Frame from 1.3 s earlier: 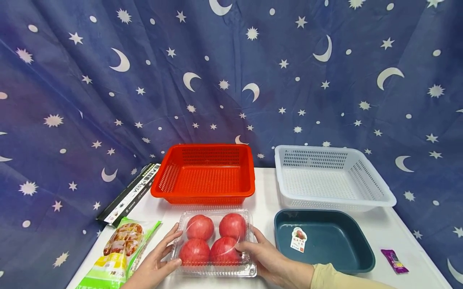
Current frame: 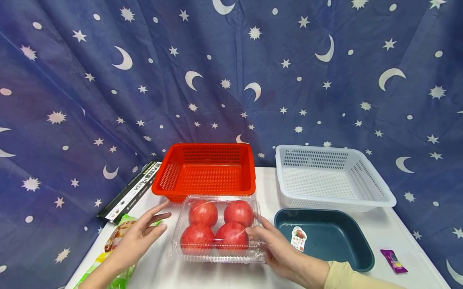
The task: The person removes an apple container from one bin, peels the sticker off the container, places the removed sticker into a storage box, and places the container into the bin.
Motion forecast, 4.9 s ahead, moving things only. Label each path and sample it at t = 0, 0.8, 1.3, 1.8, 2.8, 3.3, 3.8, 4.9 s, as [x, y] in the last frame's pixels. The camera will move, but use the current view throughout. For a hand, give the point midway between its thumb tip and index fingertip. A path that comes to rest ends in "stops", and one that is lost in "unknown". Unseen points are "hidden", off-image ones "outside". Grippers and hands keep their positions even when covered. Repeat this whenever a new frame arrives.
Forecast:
clear plastic container of red apples: [219, 229] [224, 205] [230, 189] [231, 178] [225, 165] [223, 161] [219, 157] [208, 161]
left hand: [167, 214] [162, 190] stops
right hand: [250, 222] [256, 198] [260, 186] [259, 175] [252, 161] [244, 158] [239, 154] [226, 156]

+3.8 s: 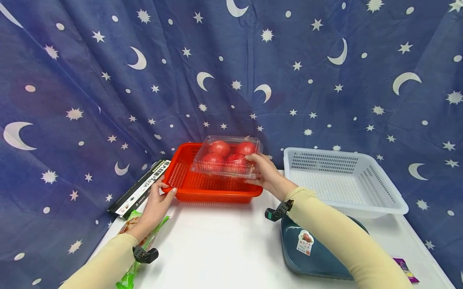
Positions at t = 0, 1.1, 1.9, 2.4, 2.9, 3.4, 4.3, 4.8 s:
clear plastic container of red apples: [228, 157] [217, 161] [214, 166] [212, 168] [212, 170] [214, 171] stops
right hand: [248, 155] [234, 156] [230, 160] [229, 163] [230, 164] [231, 169] [234, 171] [234, 172]

